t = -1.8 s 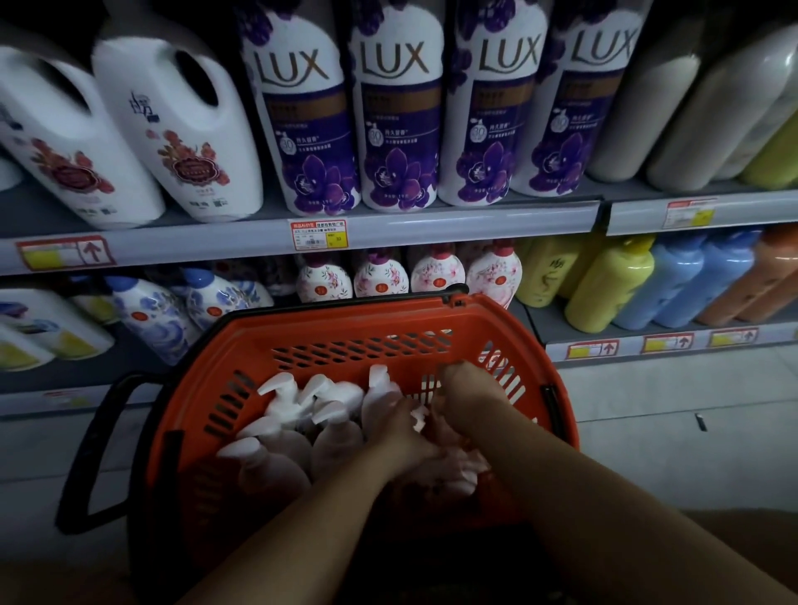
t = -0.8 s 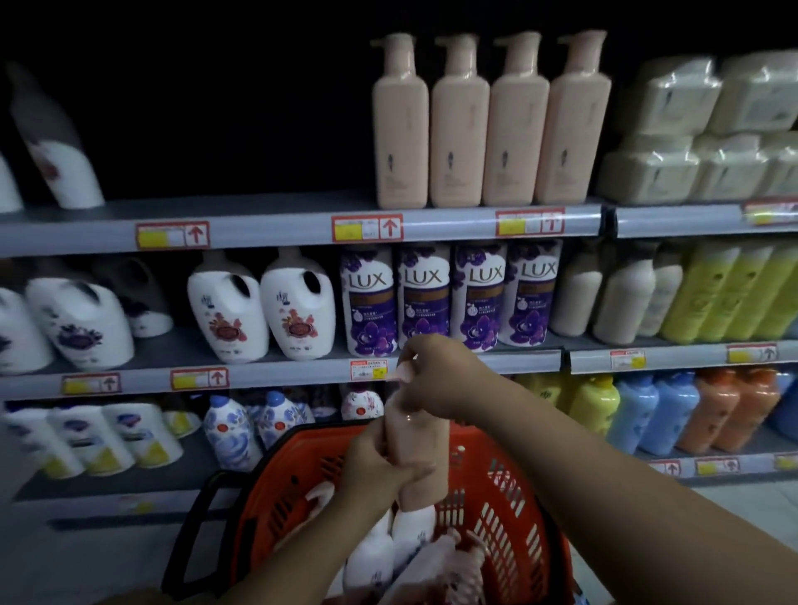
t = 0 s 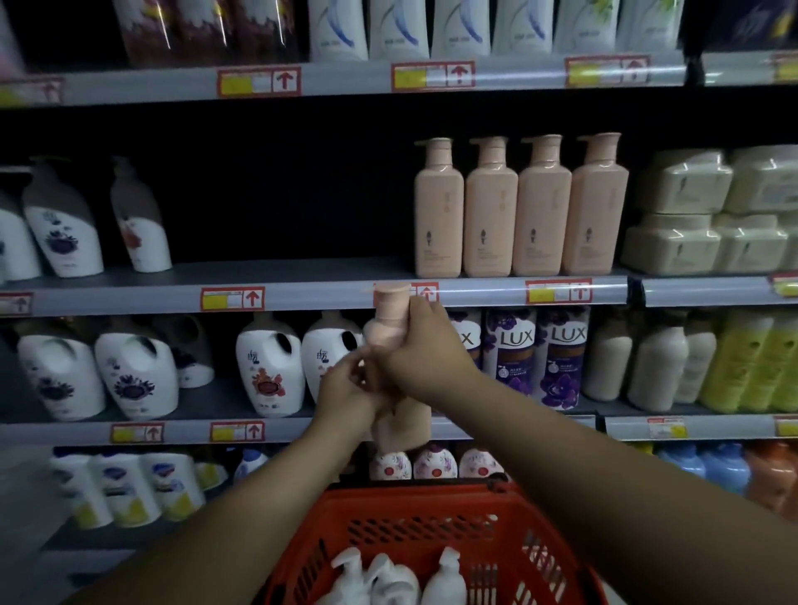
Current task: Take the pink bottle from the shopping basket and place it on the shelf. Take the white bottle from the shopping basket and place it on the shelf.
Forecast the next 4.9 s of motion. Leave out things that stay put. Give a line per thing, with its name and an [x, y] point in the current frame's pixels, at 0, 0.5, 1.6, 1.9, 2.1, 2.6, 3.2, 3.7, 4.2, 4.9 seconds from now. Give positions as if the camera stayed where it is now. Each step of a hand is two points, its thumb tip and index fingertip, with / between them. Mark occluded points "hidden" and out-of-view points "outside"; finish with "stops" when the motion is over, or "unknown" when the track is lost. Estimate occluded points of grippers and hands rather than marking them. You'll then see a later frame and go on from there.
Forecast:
pink pump bottle: [398, 374] [377, 217] [380, 211] stops
left hand: [391, 397]/[387, 359] [378, 233]/[369, 194] [382, 234]/[357, 213] [401, 290]/[396, 277] [417, 335]/[409, 337] [439, 474]/[430, 467] [456, 585]/[448, 580] outside outside outside
right hand: [364, 343]/[393, 314] [356, 204]/[385, 175] [387, 247]/[393, 214] [411, 303]/[404, 291] [426, 345]/[421, 334] [447, 454]/[451, 456] [492, 583]/[496, 576] outside outside outside

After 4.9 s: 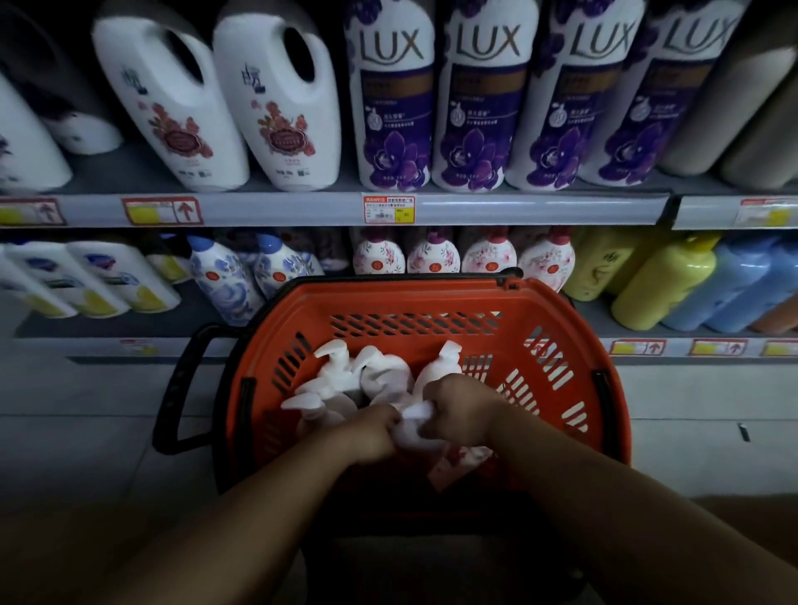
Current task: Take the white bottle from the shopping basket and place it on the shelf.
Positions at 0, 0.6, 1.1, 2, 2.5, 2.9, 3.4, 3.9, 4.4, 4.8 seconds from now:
white pump bottle with purple flower label: [414, 428] [343, 341] [145, 45] outside outside outside outside outside outside outside
left hand: [405, 449]/[405, 438] [388, 357]/[377, 283] [340, 184]/[292, 80] outside outside outside outside outside outside [300, 226]/[296, 212]
right hand: [421, 425]/[433, 418] [353, 269]/[402, 255] outside outside outside outside outside outside outside [304, 214]/[294, 183]

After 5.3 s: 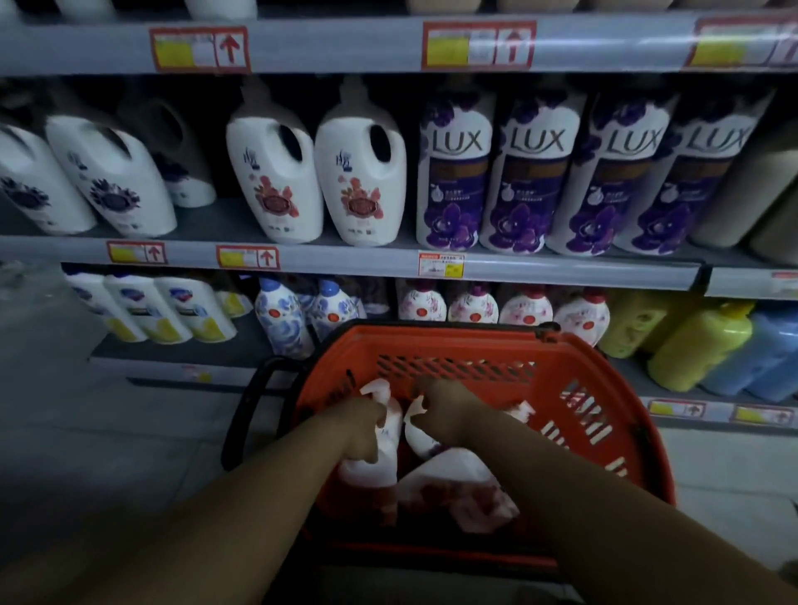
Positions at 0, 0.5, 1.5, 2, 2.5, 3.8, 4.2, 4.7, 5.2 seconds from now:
white pump bottle with red flower label: [369, 472] [378, 472] [311, 280] [250, 118] outside outside outside outside outside
left hand: [375, 458]/[381, 423] [371, 466]/[374, 449] [316, 229]/[296, 214] [249, 150]/[221, 59] [245, 75]/outside outside outside outside [321, 273]/[311, 270]
right hand: [417, 410]/[413, 402] [382, 464]/[386, 444] [298, 285]/[328, 249] [210, 96]/[254, 70] outside outside outside outside [332, 279]/[336, 270]

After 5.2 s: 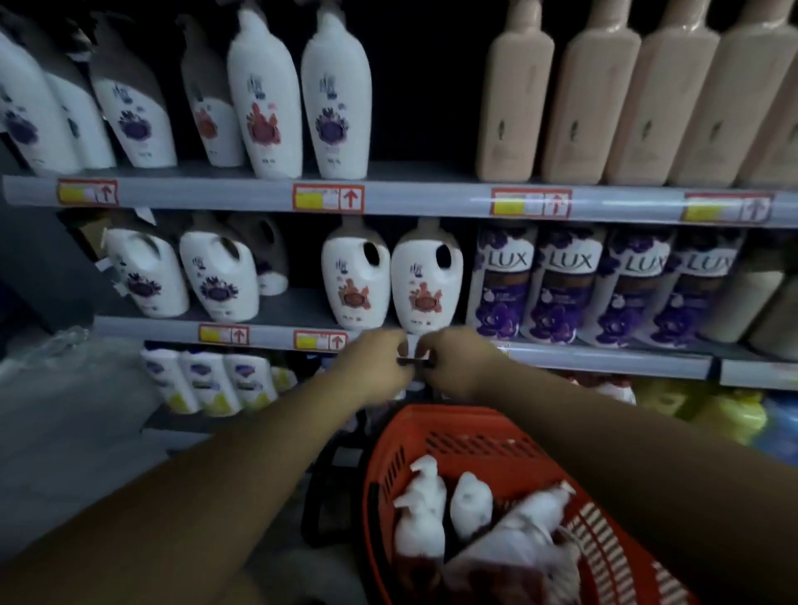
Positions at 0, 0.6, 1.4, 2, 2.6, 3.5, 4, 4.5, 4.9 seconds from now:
white pump bottle with red flower label: [471, 506] [471, 506] [469, 490] [465, 492] [471, 431] [353, 175] [253, 119] [151, 63] [146, 55]
left hand: [414, 363]/[408, 361] [445, 518]/[446, 505] [459, 501]/[447, 480] [456, 502]/[451, 484] [466, 429]/[436, 386] [404, 246]/[317, 157] [321, 191]/[228, 116] [210, 100]/[132, 55] [189, 76]/[139, 51]
right hand: [422, 368]/[420, 359] [487, 507]/[481, 470] [449, 503]/[457, 475] [456, 509]/[457, 481] [454, 426]/[464, 407] [331, 164]/[380, 158] [233, 109]/[282, 107] [143, 52]/[171, 24] [156, 46]/[163, 17]

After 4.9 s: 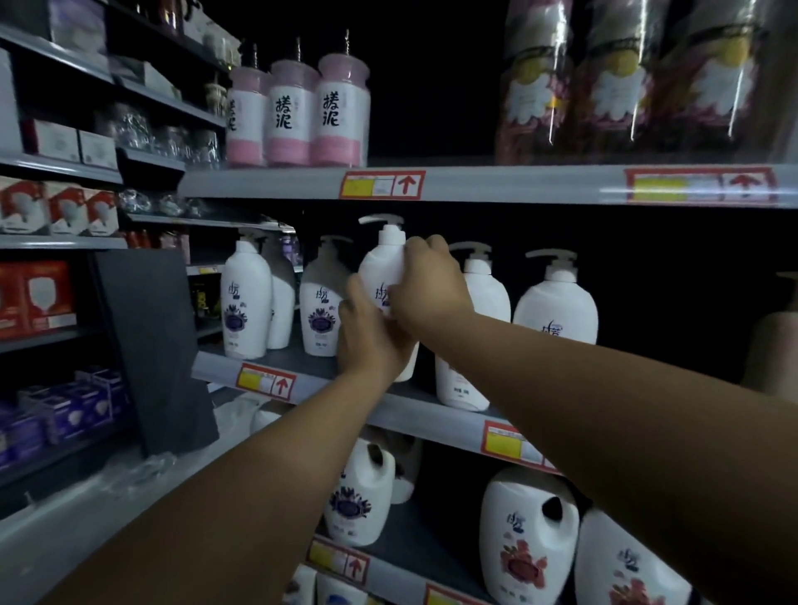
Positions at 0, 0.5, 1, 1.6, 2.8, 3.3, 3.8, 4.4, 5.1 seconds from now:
white pump bottle with red flower label: [388, 297] [397, 308] [402, 315] [405, 322] stops
white pump bottle with purple flower label: outside outside outside outside outside outside outside outside [686, 568]
left hand: [409, 307]/[369, 281] [419, 317]/[384, 296] [424, 330]/[386, 302] [492, 456]/[484, 410] outside outside outside outside outside/[587, 483]
right hand: [392, 285]/[404, 262] [408, 306]/[409, 291] [417, 325]/[411, 301] [535, 464]/[509, 414] outside outside outside outside [628, 538]/[635, 507]

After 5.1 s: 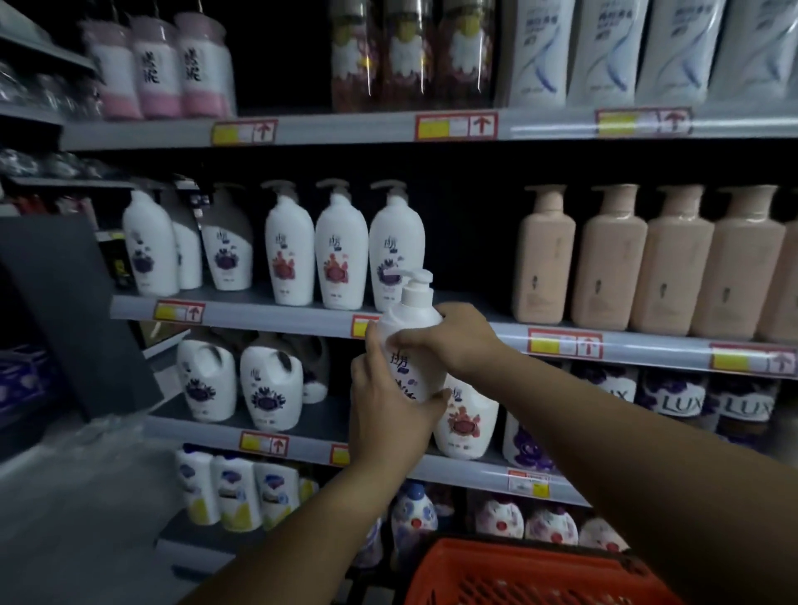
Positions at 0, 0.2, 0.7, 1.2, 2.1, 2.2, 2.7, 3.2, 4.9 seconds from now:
white pump bottle with purple flower label: [411, 347] [398, 334] [344, 307] [243, 239] [237, 245] [237, 244] [240, 252] [240, 252] hidden
left hand: [449, 389]/[375, 319] [433, 375]/[363, 306] [371, 324]/[330, 289] [285, 259]/[219, 220] [266, 260]/[210, 219] [263, 264]/[211, 228] [348, 371]/[345, 362] [447, 493]/[446, 483] outside
right hand: [388, 340]/[409, 332] [372, 322]/[397, 308] [332, 316]/[356, 272] [298, 298]/[288, 251] [296, 308]/[295, 292] [297, 313]/[299, 296] [368, 378]/[365, 363] [455, 480]/[452, 468] outside

